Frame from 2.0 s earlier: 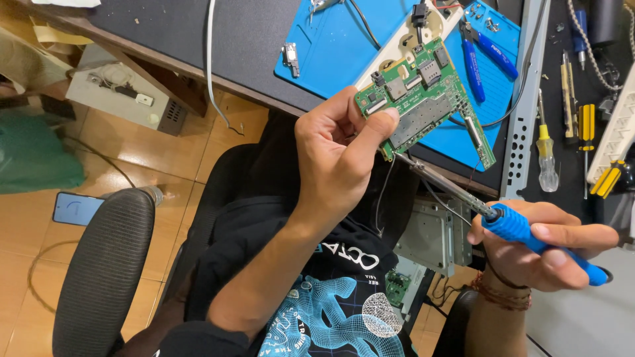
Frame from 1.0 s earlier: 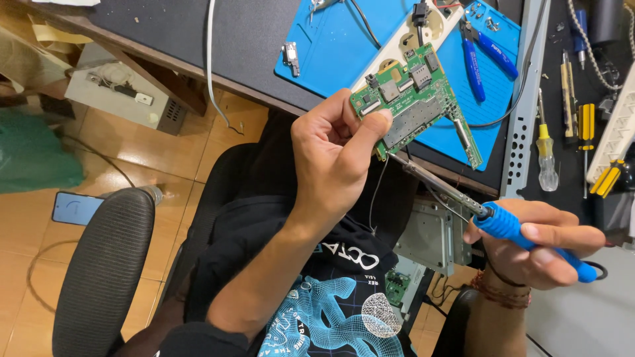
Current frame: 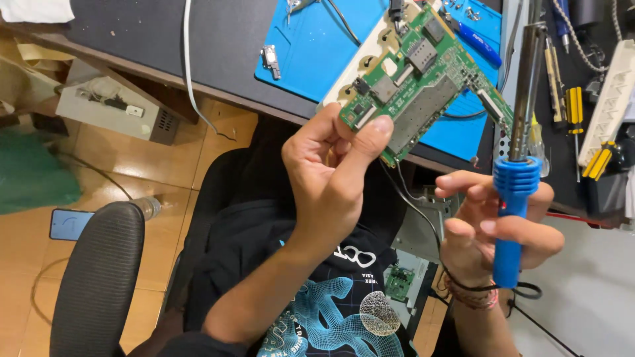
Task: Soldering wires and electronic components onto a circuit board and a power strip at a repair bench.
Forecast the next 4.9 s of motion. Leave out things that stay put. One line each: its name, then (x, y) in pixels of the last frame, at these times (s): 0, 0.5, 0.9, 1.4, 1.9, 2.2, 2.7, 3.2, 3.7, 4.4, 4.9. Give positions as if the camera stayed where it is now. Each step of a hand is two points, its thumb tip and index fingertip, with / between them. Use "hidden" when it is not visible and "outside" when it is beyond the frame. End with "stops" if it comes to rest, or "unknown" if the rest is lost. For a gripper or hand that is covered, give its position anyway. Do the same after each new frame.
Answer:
green circuit board: (417, 87) (462, 112) (466, 117) (391, 83) (389, 100) (387, 105) (388, 110) (388, 112) (387, 109) (389, 117) (388, 118)
blue-handled soldering iron: (517, 169) (547, 161) (561, 158) (522, 177) (500, 186) (496, 187) (496, 189) stops
thin grey wire with copper tab: (408, 193) (452, 181) (456, 194) (423, 160) (412, 180) (404, 181) (403, 187) (402, 187) (397, 187) (395, 195) (394, 195)
left hand: (384, 124)/(346, 163) (431, 138)/(412, 168) (424, 135)/(396, 145) (358, 109)/(342, 78) (358, 107)/(346, 86) (359, 110)/(346, 89) (360, 111)/(350, 92) (364, 113)/(351, 94) (363, 112)/(349, 92) (367, 118)/(356, 95) (366, 118)/(356, 95)
right hand: (458, 225)/(496, 225) (461, 189)/(525, 214) (519, 208)/(538, 218) (578, 202)/(561, 185) (567, 196)/(534, 185) (560, 197)/(530, 188) (563, 196)/(532, 186) (561, 197)/(534, 187) (563, 195)/(530, 186) (559, 199)/(531, 191) (556, 197)/(526, 189)

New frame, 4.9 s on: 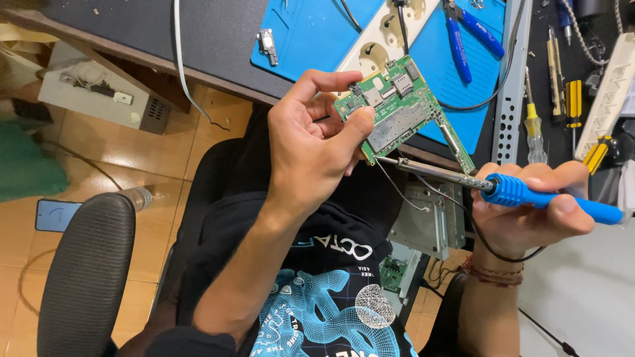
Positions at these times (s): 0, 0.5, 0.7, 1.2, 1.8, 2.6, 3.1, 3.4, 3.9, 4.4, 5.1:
green circuit board: (394, 109) (392, 112) (393, 113) (395, 112) (396, 114) (393, 113) (391, 108) (383, 75) (307, 57) (311, 78) (310, 83)
blue-handled soldering iron: (498, 188) (493, 186) (494, 187) (494, 185) (494, 187) (493, 187) (493, 187) (529, 179) (505, 196) (479, 197) (465, 197)
thin grey wire with copper tab: (398, 190) (395, 188) (396, 189) (396, 189) (398, 190) (395, 190) (396, 187) (413, 159) (405, 107) (395, 37) (390, 39)
left hand: (371, 110)/(361, 85) (369, 110)/(359, 86) (372, 109)/(360, 85) (373, 108)/(362, 86) (374, 109)/(365, 87) (372, 110)/(363, 86) (369, 108)/(358, 85) (353, 90)/(334, 63) (365, 95)/(342, 74) (375, 101)/(358, 96) (373, 107)/(348, 94)
right hand: (563, 194)/(531, 185) (555, 193)/(526, 184) (557, 192)/(527, 183) (557, 191)/(528, 182) (559, 194)/(526, 185) (556, 195)/(526, 185) (552, 195)/(527, 186) (593, 214)/(570, 197) (540, 237)/(546, 216) (511, 235)/(524, 223) (491, 259)/(496, 224)

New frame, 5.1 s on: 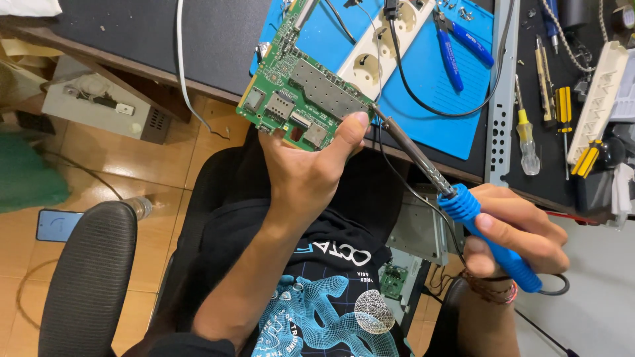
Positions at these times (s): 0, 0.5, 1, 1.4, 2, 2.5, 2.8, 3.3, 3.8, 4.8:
blue-handled soldering iron: (455, 199) (465, 196) (461, 194) (459, 189) (460, 189) (456, 186) (462, 184) (473, 183) (472, 183) (476, 174)
thin grey wire with copper tab: (378, 52) (380, 52) (378, 52) (374, 50) (377, 52) (377, 52) (380, 53) (384, 55) (385, 56) (390, 56)
left hand: (364, 114)/(340, 103) (364, 114)/(327, 85) (363, 114)/(328, 92) (358, 116)/(308, 85) (362, 115)/(321, 84) (361, 110)/(329, 90) (363, 112)/(323, 87) (367, 115)/(324, 94) (364, 115)/(338, 100) (369, 116)/(347, 105)
right hand: (481, 259)/(486, 225) (496, 233)/(504, 219) (491, 229)/(499, 215) (492, 218)/(498, 209) (492, 229)/(499, 210) (463, 208)/(482, 211) (489, 240)/(493, 204) (508, 208)/(515, 196) (501, 230)/(508, 202) (511, 194)/(513, 183)

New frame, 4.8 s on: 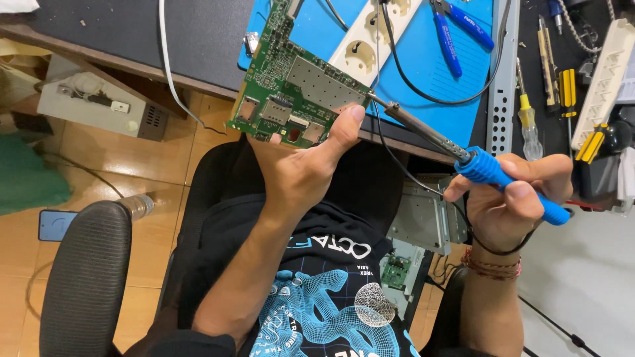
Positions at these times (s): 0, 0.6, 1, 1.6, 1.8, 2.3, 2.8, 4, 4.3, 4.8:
green circuit board: (296, 90) (296, 85) (379, 121) (390, 126) (398, 129) (400, 124) (408, 132) (401, 123) (365, 111) (337, 105)
blue-handled soldering iron: (474, 164) (477, 170) (536, 135) (497, 139) (515, 142) (492, 144) (543, 129) outside (561, 150) (535, 165)
thin grey wire with copper tab: (378, 42) (381, 44) (448, 133) (429, 173) (443, 169) (431, 168) (440, 160) (470, 102) stops
left hand: (358, 107)/(335, 95) (359, 109)/(315, 76) (411, 157)/(397, 134) (424, 168)/(413, 144) (438, 164)/(429, 155) (434, 153)/(430, 144) (446, 152)/(439, 151) (446, 159)/(424, 143) (406, 142)/(378, 137) (382, 136)/(363, 131)
right hand: (511, 184)/(513, 173) (512, 192)/(520, 182) (452, 197)/(504, 207) (441, 180)/(475, 202) (464, 171)/(487, 212) (449, 179)/(466, 215) (492, 164)/(503, 199) outside/(624, 139) outside/(604, 175) (601, 178)/(562, 180)

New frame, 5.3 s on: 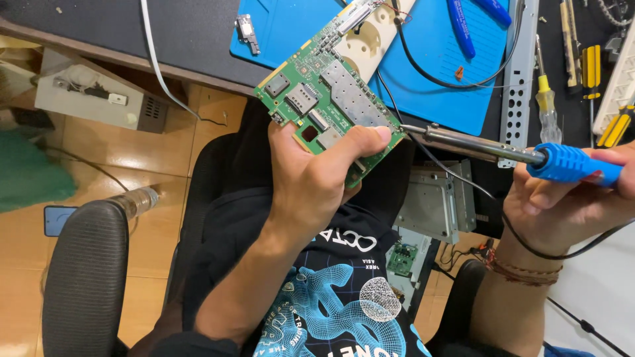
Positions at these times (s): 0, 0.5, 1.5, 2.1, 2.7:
right hand: (623, 171)/(593, 160) (623, 175)/(595, 166) (611, 155)/(572, 169) (613, 167)/(586, 177) (621, 187)/(590, 172)

